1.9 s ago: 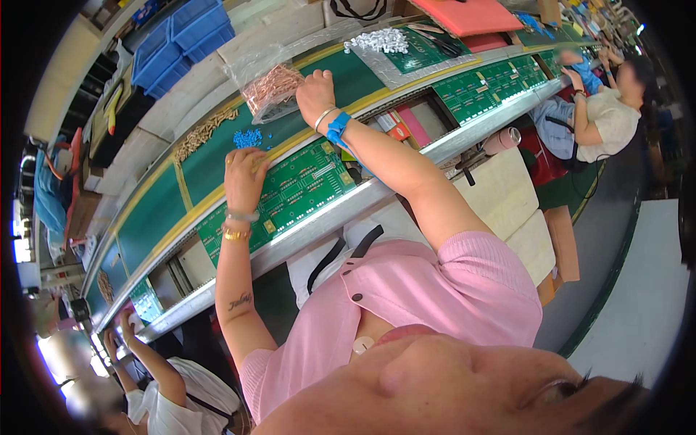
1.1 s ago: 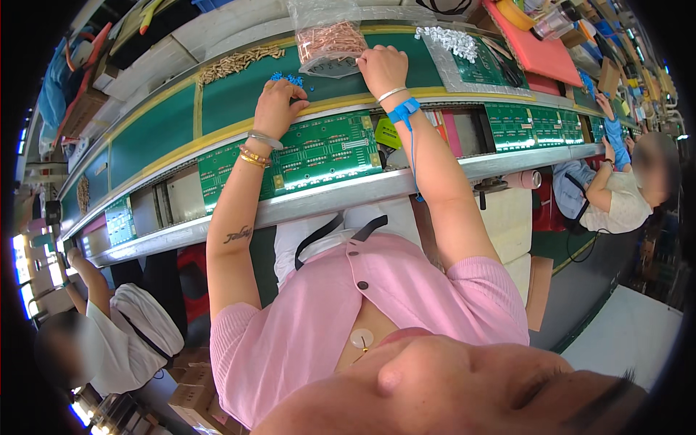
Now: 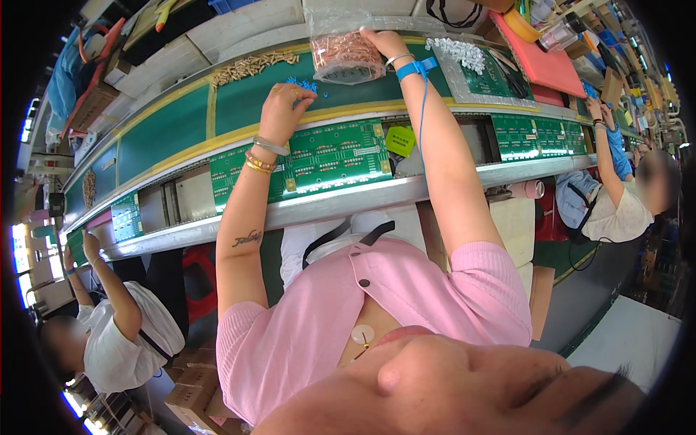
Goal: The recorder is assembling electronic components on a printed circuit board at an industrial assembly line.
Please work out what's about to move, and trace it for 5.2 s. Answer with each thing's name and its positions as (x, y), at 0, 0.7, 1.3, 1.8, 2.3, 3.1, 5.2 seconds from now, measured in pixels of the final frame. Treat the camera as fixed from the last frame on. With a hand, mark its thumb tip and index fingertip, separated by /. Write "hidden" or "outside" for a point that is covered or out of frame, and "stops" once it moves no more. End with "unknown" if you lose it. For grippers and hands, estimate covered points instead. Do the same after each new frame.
thin copper strip: hidden hidden hidden (374, 88) (367, 93) (362, 151) (364, 153)
left hand: (310, 101)/(313, 97) (309, 106)/(312, 101) (347, 146)/(343, 142) (343, 139)/(343, 138) (348, 141)/(347, 137) (295, 111)/(291, 108) (325, 143)/(323, 142)
right hand: (363, 33)/(373, 39) (362, 74)/(363, 68) (354, 85)/(355, 80) (377, 95)/(377, 90) (373, 103)/(373, 98) (374, 156)/(371, 152) (355, 84)/(355, 80)

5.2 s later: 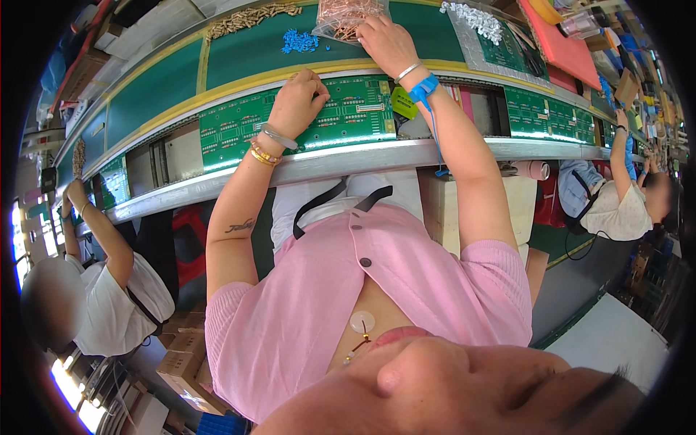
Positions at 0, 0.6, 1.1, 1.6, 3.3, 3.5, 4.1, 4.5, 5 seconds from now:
small white component: hidden hidden hidden hidden hidden hidden hidden (441, 14) (419, 31)
thin copper strip: (357, 36) (364, 86) (364, 108) stops
left hand: (327, 98)/(324, 96) (324, 63)/(324, 54) (323, 68)/(325, 66) (321, 70)/(320, 69) (301, 98)/(299, 93) (296, 93)/(294, 88) (292, 16)/(292, 13) (301, 21)/(298, 19) (383, 101)/(381, 94)
right hand: (365, 39)/(365, 35) (375, 89)/(373, 84) (374, 112)/(371, 106) (400, 111)/(381, 101) (377, 110)/(375, 105) (393, 112)/(376, 106) (432, 76)/(421, 60) (445, 13)/(446, 8) (421, 32)/(414, 24)

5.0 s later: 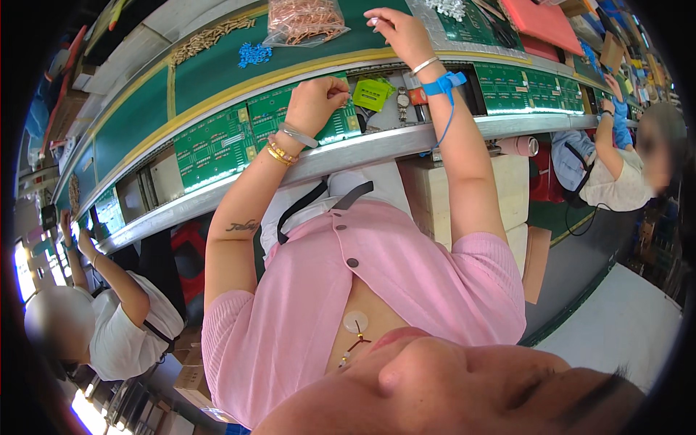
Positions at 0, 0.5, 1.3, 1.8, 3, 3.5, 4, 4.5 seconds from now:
green circuit board: (304, 117) (304, 117) (304, 117) (305, 112) (360, 101) stops
green circuit board: (214, 149) (214, 149) (214, 149) (216, 146) (271, 124) stops
small white component: (373, 21) (371, 23) (366, 33) (343, 94) hidden hidden hidden hidden
thin copper strip: hidden hidden hidden hidden hidden (303, 39) (325, 37) (297, 117)
left hand: (346, 98)/(343, 90) (345, 96)/(340, 93) (343, 101)/(340, 89) (196, 138)/(184, 133) (234, 125)/(224, 121) (251, 27)/(251, 25) (257, 65)/(253, 62) (244, 62)/(240, 60)
right hand: (375, 22)/(367, 14) (372, 28)/(378, 30) (366, 36)/(366, 33) (345, 97)/(346, 90) (317, 32)/(319, 26) (315, 39)/(317, 34) (338, 37)/(338, 33) (317, 116)/(315, 111)

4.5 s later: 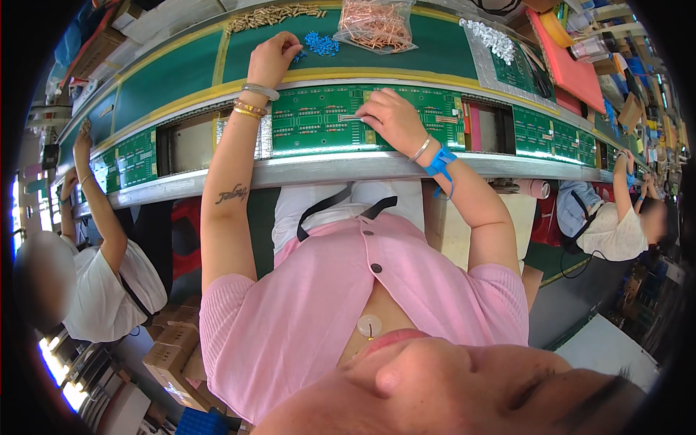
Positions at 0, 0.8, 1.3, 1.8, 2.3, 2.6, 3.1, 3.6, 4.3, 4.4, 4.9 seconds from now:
thin copper strip: hidden hidden hidden hidden (367, 44) (364, 48) (350, 116) (360, 117) stops
left hand: (302, 50)/(298, 47) (300, 60)/(295, 55) (295, 50)/(295, 45) (336, 99)/(335, 94) (338, 105)/(335, 101) (338, 105)/(336, 102) (308, 55)/(299, 54) (292, 87)/(292, 84) (312, 104)/(312, 99) (316, 105)/(316, 101) (320, 106)/(318, 104)
right hand: (366, 122)/(365, 117) (384, 119)/(367, 110) (379, 46)/(385, 47) (385, 51)/(388, 51) (376, 48)/(375, 46) (371, 50)/(362, 43) (366, 118)/(361, 113) (379, 125)/(362, 115) (379, 45)/(382, 41) (377, 45)/(380, 42) (384, 43)/(388, 44)

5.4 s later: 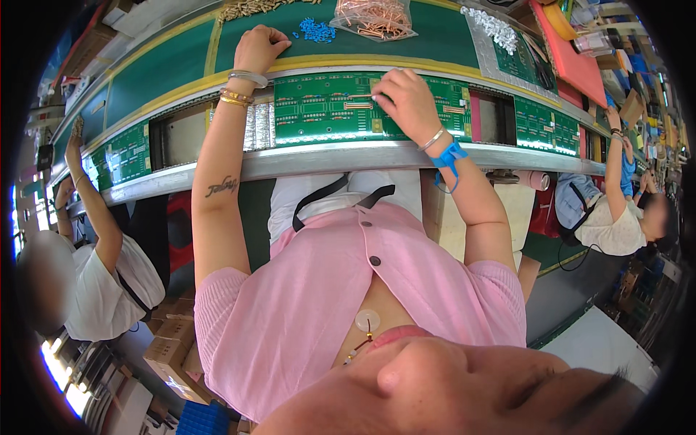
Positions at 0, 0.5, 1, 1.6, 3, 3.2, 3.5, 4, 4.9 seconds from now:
small white component: hidden hidden hidden hidden (458, 10) (444, 29) (427, 48) (418, 55) (413, 60)
left hand: (288, 42)/(280, 41) (285, 41)/(280, 40) (288, 95)/(285, 91) (283, 95)/(282, 95) (310, 60)/(310, 55) (344, 93)/(344, 85) (367, 98)/(366, 89) (370, 100)/(367, 91) (373, 100)/(370, 94)
right hand: (380, 96)/(381, 91) (381, 108)/(375, 101) (405, 86)/(386, 71) (404, 85)/(389, 75) (460, 15)/(464, 16) (447, 29)/(448, 27) (426, 51)/(427, 52) (422, 56)/(423, 61) (420, 61)/(415, 55)

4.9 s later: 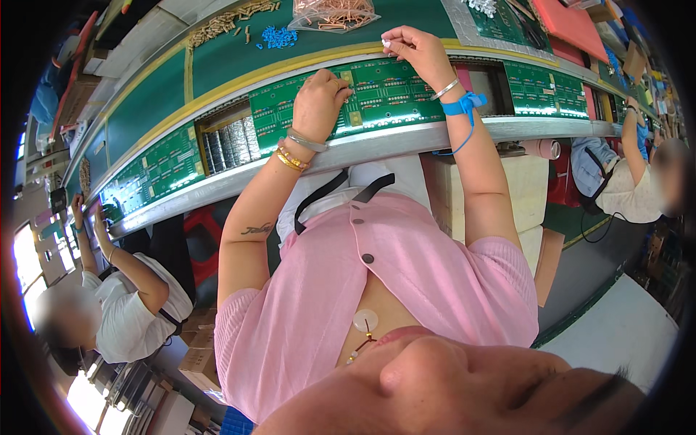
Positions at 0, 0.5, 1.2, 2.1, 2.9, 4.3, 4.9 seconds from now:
green circuit board: (172, 159) (172, 159) (172, 159) (172, 159) (216, 138) (299, 112) (299, 112)
green circuit board: (123, 191) (123, 191) (123, 191) (123, 191) (155, 164) (210, 142) (210, 142)
small white component: (386, 43) (346, 86) (347, 86) (417, 78) (417, 78) hidden hidden
thin copper strip: hidden hidden hidden hidden hidden (343, 24) (324, 103)
left hand: (350, 93)/(346, 88) (252, 93)/(244, 96) (255, 100)/(247, 110) (328, 97)/(319, 89) (167, 153)/(149, 160) (267, 48)/(265, 45) (261, 52)/(260, 50)
right hand: (390, 44)/(385, 39) (351, 89)/(349, 83) (352, 90)/(352, 87) (302, 159)/(301, 140) (451, 92)/(453, 92) (347, 26)/(348, 24) (338, 107)/(334, 102)

